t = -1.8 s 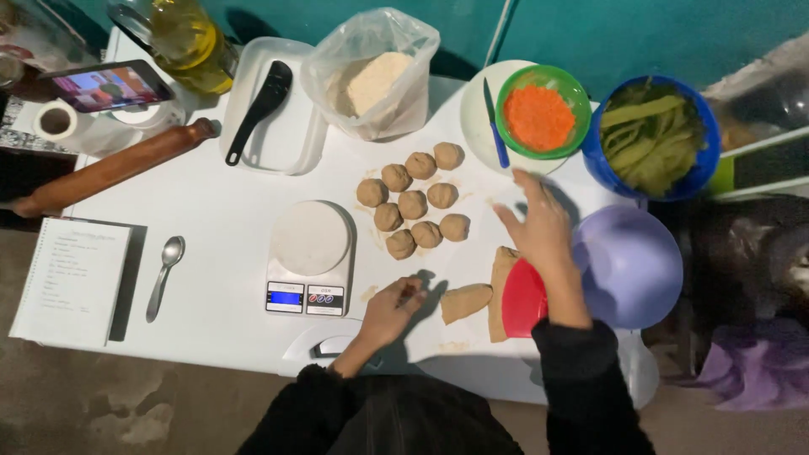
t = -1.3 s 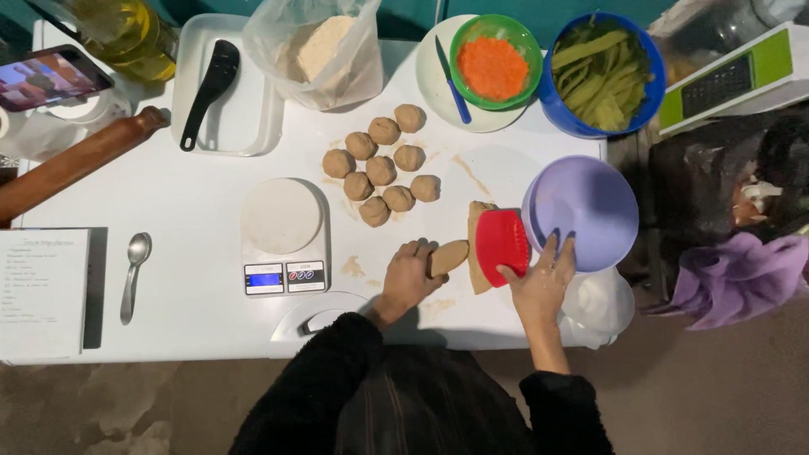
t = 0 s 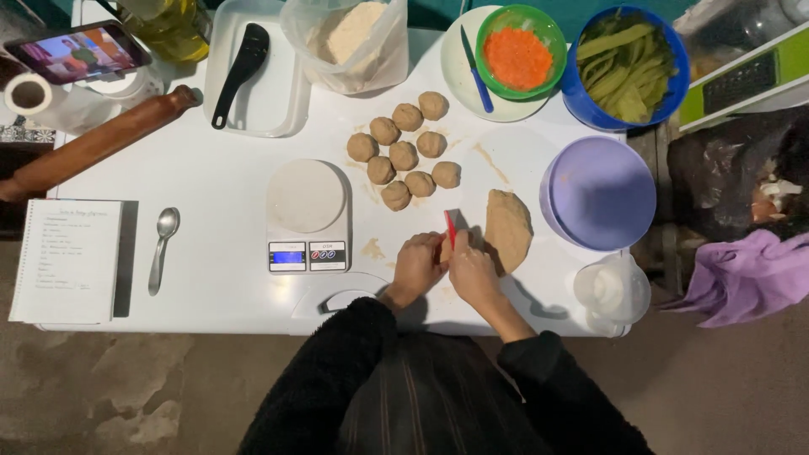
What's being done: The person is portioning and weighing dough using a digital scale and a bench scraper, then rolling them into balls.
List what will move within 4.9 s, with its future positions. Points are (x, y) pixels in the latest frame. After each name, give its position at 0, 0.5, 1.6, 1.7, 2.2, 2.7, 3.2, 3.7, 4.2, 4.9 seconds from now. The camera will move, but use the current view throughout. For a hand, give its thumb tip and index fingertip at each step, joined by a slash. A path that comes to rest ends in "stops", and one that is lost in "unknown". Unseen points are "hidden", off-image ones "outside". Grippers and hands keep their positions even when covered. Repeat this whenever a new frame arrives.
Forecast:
red plastic bench scraper: (450, 229) (449, 239) (417, 238) (405, 237) (383, 239) (428, 258) (420, 239) (432, 240) (469, 232) (503, 233)
dough portion: (444, 250) (427, 244) (279, 193) (279, 193) (279, 193) (302, 190) (410, 252) (386, 249) (340, 225) (264, 186)
left hand: (449, 262)/(443, 236) (437, 256)/(422, 236) (319, 293)/(320, 284) (316, 294)/(316, 293) (307, 296)/(301, 299) (302, 204)/(285, 169) (407, 262)/(410, 237) (397, 260)/(380, 239) (310, 213)/(272, 172) (368, 290)/(367, 285)
right hand: (455, 257)/(462, 242) (454, 254)/(468, 238) (417, 248)/(430, 233) (402, 246)/(415, 232) (379, 247)/(394, 230) (425, 266)/(445, 250) (421, 246)/(439, 237) (422, 248)/(436, 244) (469, 237)/(482, 226) (497, 243)/(528, 231)

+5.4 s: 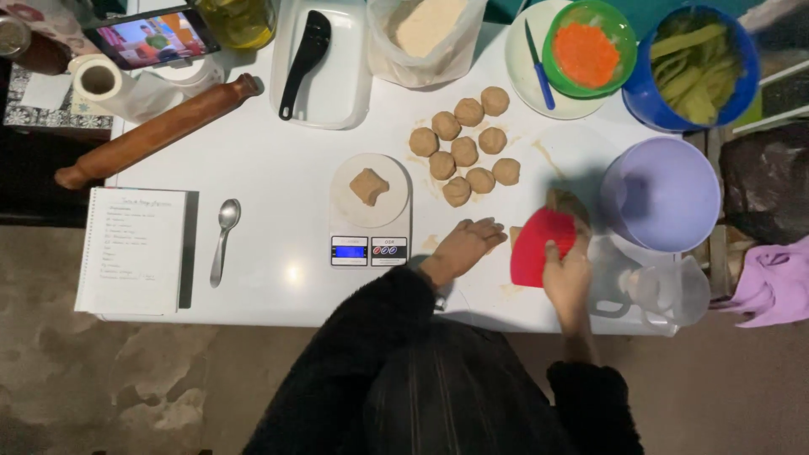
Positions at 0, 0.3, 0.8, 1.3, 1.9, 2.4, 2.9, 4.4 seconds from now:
red plastic bench scraper: (541, 248) (512, 251) (505, 245) (537, 244) (564, 228) (564, 229) (565, 229) (617, 254)
small dough sliver: (489, 240) (488, 239) (466, 229) hidden hidden hidden hidden hidden
left hand: (487, 245)/(503, 232) (483, 241)/(483, 231) (468, 235)/(463, 223) (380, 196)/(363, 176) (478, 304)/(468, 298) (475, 298)/(469, 292) (444, 246)/(446, 225) (519, 264)/(502, 227)
right hand: (554, 242)/(579, 225) (517, 245)/(537, 231) (510, 238)/(528, 226) (545, 241)/(564, 223) (559, 242)/(599, 218) (560, 245)/(595, 223) (564, 246)/(598, 230) (574, 218)/(469, 229)

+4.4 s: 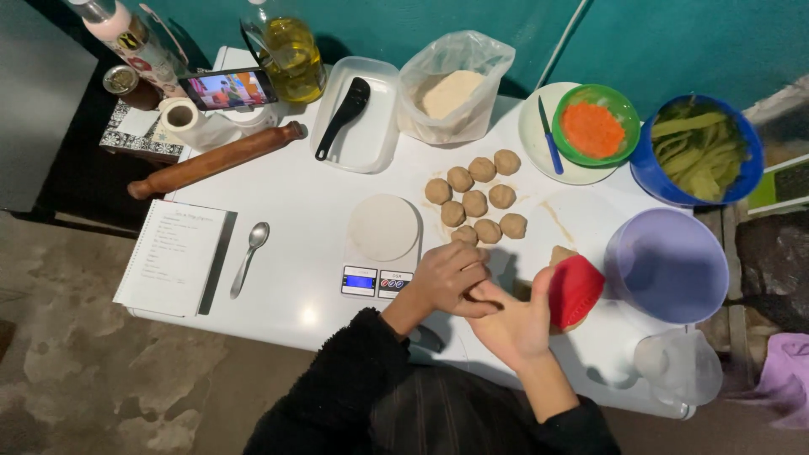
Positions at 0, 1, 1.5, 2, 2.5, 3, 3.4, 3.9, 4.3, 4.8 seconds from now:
left hand: (499, 303)/(487, 267) (518, 349)/(509, 311) (443, 261)/(526, 273) (508, 321)/(486, 286) (470, 258)/(485, 240) (521, 329)/(486, 304) (460, 261)/(530, 263) (532, 346)/(534, 285) (479, 252)/(538, 262) (453, 260)/(474, 262)
right hand: (558, 269)/(461, 270) (580, 282)/(465, 268) (493, 291)/(504, 277) (576, 303)/(463, 289) (503, 267)/(511, 257) (548, 302)/(474, 277) (488, 278)/(506, 262) (585, 305)/(485, 271) (502, 318)/(523, 270) (534, 244)/(556, 213)

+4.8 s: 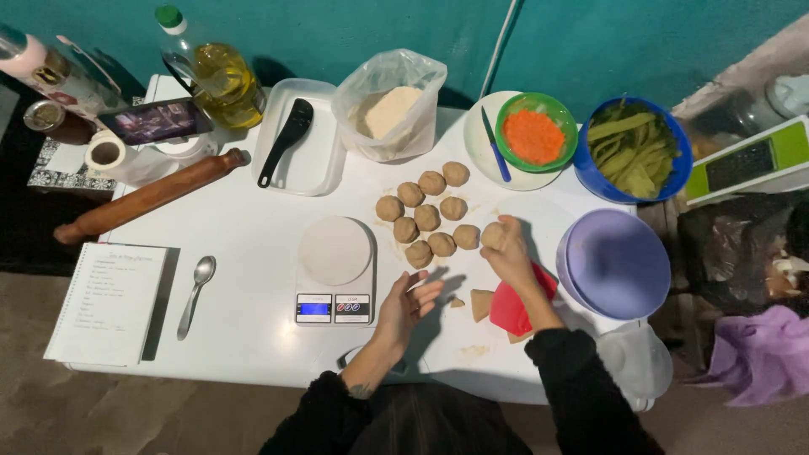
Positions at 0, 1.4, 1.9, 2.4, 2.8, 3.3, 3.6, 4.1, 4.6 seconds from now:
red plastic bench scraper: (514, 305) (542, 299) (564, 316) (558, 322) (550, 319) (531, 309) (518, 308) (503, 311) (478, 297)
dough portion: (494, 235) (475, 191) stops
dough portion: (480, 303) (480, 303) (492, 298) (473, 305) (450, 305) (368, 267) (328, 245) (336, 248) (333, 238)
left hand: (402, 274)/(426, 273) (462, 320)/(456, 292) (491, 319)/(491, 285) (470, 326)/(483, 300) (451, 324)/(459, 289) (362, 250)/(373, 253) (301, 234)/(324, 255) (319, 250)/(304, 225) (183, 270)/(209, 261)
right hand: (483, 249)/(502, 216) (524, 312)/(575, 277) (547, 301)/(558, 291) (551, 308)/(563, 294) (553, 303)/(562, 292) (547, 294)/(569, 277) (543, 297)/(558, 277) (538, 301)/(549, 284) (521, 292)/(544, 281)

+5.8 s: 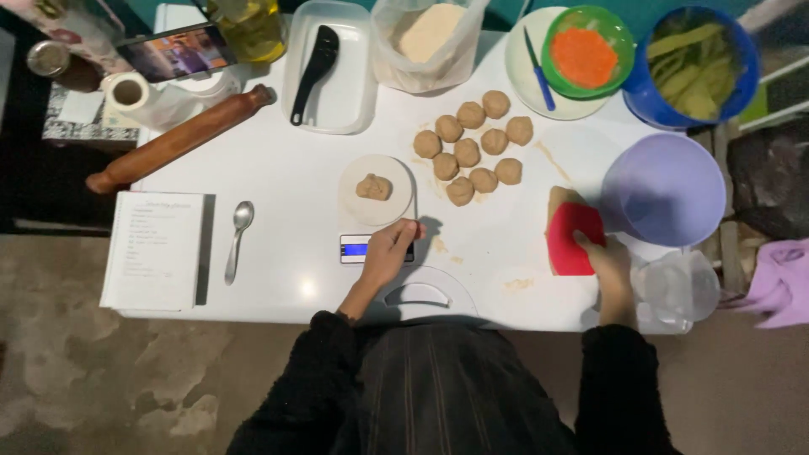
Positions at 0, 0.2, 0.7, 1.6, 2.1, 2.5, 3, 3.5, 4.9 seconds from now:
red plastic bench scraper: (574, 238) (590, 246) (617, 252) (611, 251) (624, 266) (650, 266) (626, 240) (606, 229) (602, 224)
large dough slab: (561, 209) (561, 209) (565, 226) (618, 228) (629, 234) stops
left hand: (410, 222)/(419, 230) (458, 232)/(462, 240) (550, 275)/(558, 239) (551, 262)/(547, 260) (547, 255)/(544, 255) (419, 204)/(423, 189) (464, 233)/(457, 201) (507, 289)/(503, 284) (439, 226)/(382, 176)
right hand: (576, 234)/(593, 240) (587, 239)/(591, 236) (605, 246)/(590, 246) (567, 260)/(573, 254) (591, 260)/(598, 254) (638, 259)/(644, 256) (628, 234)/(632, 228) (588, 227)/(630, 218) (583, 229)/(617, 222)

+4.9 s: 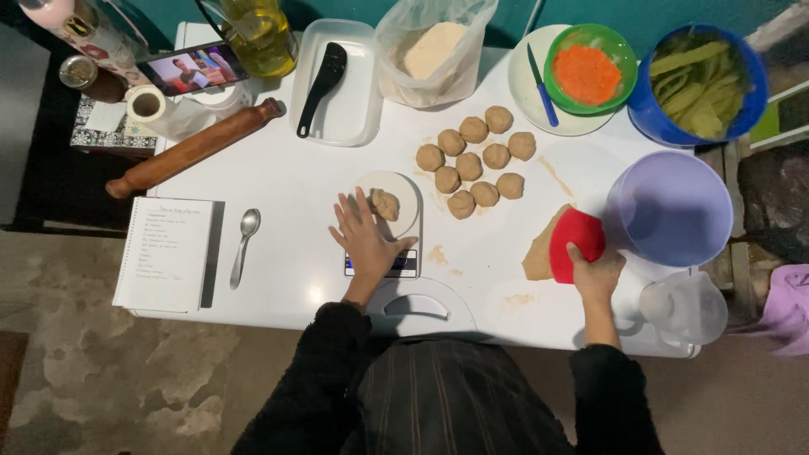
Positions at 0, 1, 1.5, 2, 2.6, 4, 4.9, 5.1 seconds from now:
red plastic bench scraper: (576, 243) (606, 251) stops
dough portion: (384, 203) hidden hidden (516, 254) (540, 273) (493, 264) (476, 247) hidden
left hand: (413, 240)/(355, 189) (419, 219)/(473, 211) (524, 278)/(491, 239) (457, 229)/(559, 241) (549, 321)/(548, 248) (475, 235)/(513, 286) (452, 205)/(498, 246) (476, 220)/(536, 233)
right hand: (566, 247)/(602, 241) (487, 233)/(489, 246) (595, 254)/(481, 233) (492, 279)/(524, 232) (638, 233)/(513, 212) (593, 307)/(564, 238) (544, 264)/(524, 250) (499, 268)/(513, 221)

